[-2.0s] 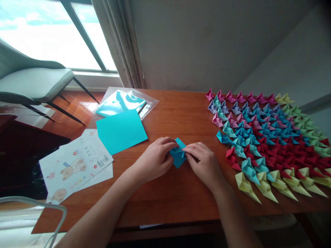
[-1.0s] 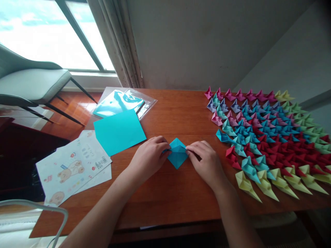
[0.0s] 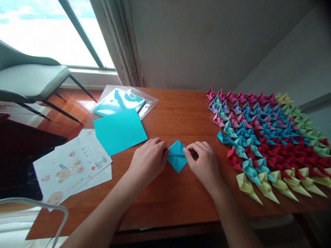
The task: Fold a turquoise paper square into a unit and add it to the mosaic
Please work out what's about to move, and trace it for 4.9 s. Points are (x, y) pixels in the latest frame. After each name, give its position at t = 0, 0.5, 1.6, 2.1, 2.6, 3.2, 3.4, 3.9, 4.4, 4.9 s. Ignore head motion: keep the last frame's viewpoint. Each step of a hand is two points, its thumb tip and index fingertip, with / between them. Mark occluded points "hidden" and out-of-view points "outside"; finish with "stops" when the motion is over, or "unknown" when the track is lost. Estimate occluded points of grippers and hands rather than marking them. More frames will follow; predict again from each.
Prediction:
small folded turquoise paper: (177, 156) (177, 155) (177, 146) (177, 146) (177, 147) stops
left hand: (166, 149)/(164, 154) (167, 149)/(164, 153) (183, 172)/(185, 152) (183, 171)/(184, 152) (187, 173)/(183, 151) (192, 180)/(185, 153) (195, 181)/(189, 154) (193, 180)/(185, 153) (191, 178)/(184, 153) (188, 177)/(183, 153)
right hand: (185, 149)/(187, 154) (185, 148)/(188, 153) (185, 146)/(187, 152) (182, 145)/(182, 143) (180, 141)/(177, 139) (188, 146)/(180, 144) (194, 156)/(184, 151) (196, 163)/(185, 152) (198, 168)/(191, 154) (196, 165)/(189, 155)

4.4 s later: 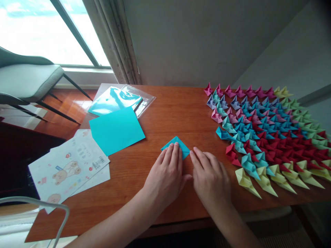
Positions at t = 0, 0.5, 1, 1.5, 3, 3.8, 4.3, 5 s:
small folded turquoise paper: (177, 145) (177, 146) (176, 152) (177, 150) (182, 136) (181, 150) (178, 157) (178, 159)
left hand: (191, 175)/(182, 150) (187, 174)/(182, 150) (165, 169)/(163, 148) (173, 144)/(170, 138) (178, 136)/(170, 136) (174, 151)/(178, 150) (172, 166)/(176, 162) (171, 162)/(174, 162)
right hand: (197, 165)/(190, 152) (195, 162)/(188, 152) (195, 160)/(187, 152) (186, 146)/(186, 143) (189, 143)/(188, 130) (192, 153)/(183, 151) (188, 162)/(181, 162) (189, 166)/(183, 163)

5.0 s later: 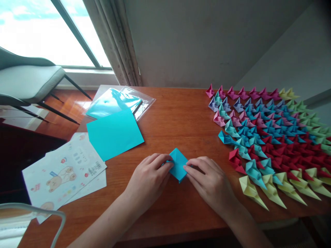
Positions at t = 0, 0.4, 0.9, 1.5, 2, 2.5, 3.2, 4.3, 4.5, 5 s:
small folded turquoise paper: (178, 165) (177, 161) (177, 158) (176, 158) (176, 158) (178, 156) (177, 154) (177, 156) (177, 156) (175, 159)
left hand: (170, 169)/(173, 168) (170, 168)/(174, 168) (169, 163)/(171, 161) (167, 160)/(172, 154) (168, 161)/(173, 156) (171, 174)/(181, 162) (182, 182)/(183, 164) (185, 185)/(182, 164) (185, 186)/(183, 164) (163, 185)/(163, 165)
right hand: (190, 173)/(183, 170) (189, 170)/(184, 170) (185, 160)/(185, 163) (184, 159)/(185, 159) (184, 159)/(184, 159) (184, 158)/(184, 159) (184, 158)/(185, 159) (197, 165)/(192, 161) (193, 173)/(184, 164) (194, 173)/(183, 164)

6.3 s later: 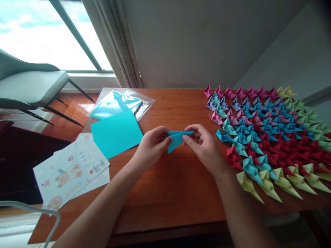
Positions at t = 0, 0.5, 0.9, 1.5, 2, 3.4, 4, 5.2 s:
small folded turquoise paper: (177, 138) (179, 143) (182, 143) (185, 149) (185, 144) (174, 130) (177, 136) (179, 139)
left hand: (175, 139)/(174, 139) (181, 139)/(179, 146) (184, 138)/(180, 149) (188, 145)/(186, 151) (185, 144)/(179, 153) (172, 131)/(172, 137) (175, 133)/(176, 139) (177, 136)/(181, 138)
right hand: (184, 137)/(186, 132) (182, 137)/(181, 140) (183, 136)/(182, 136) (188, 134)/(185, 137) (185, 134)/(185, 139) (180, 138)/(182, 145) (183, 136)/(179, 137) (181, 141)/(177, 141)

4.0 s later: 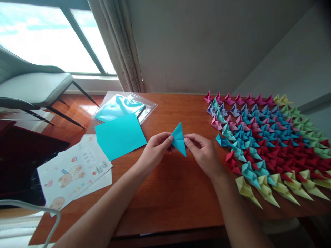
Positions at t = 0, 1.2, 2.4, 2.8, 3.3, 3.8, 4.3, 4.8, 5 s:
small folded turquoise paper: (179, 140) (180, 142) (178, 145) (183, 142) (180, 147) (179, 148) (182, 151) stops
left hand: (177, 137)/(178, 142) (179, 140)/(182, 142) (170, 146)/(180, 134) (176, 144)/(181, 133) (185, 143)/(182, 147) (184, 149)/(177, 155) (184, 148)/(183, 147) (182, 147)/(180, 147) (184, 147)/(180, 148)

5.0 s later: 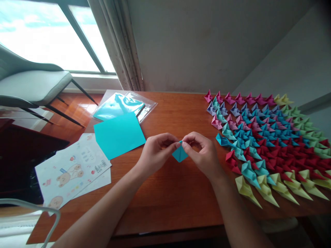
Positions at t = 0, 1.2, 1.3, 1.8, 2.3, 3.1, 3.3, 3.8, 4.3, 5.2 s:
small folded turquoise paper: (180, 152) (183, 146) (182, 142) (182, 140) (188, 145) (185, 148) (185, 147) (181, 136) (183, 141) (184, 148)
left hand: (184, 146)/(180, 147) (183, 144)/(181, 145) (181, 141)/(179, 142) (183, 145)/(178, 144) (189, 155)/(183, 152) (185, 156)/(184, 157) (183, 156)/(182, 158) (184, 144)/(179, 146) (186, 150)/(182, 151) (188, 152)/(183, 155)
right hand: (183, 144)/(183, 146) (188, 136)/(187, 135) (186, 137)/(183, 136) (186, 138)/(183, 137) (183, 140)/(184, 140) (182, 141)/(182, 145) (182, 141)/(181, 143) (197, 131)/(188, 137) (190, 136)/(187, 138) (186, 138)/(186, 142)

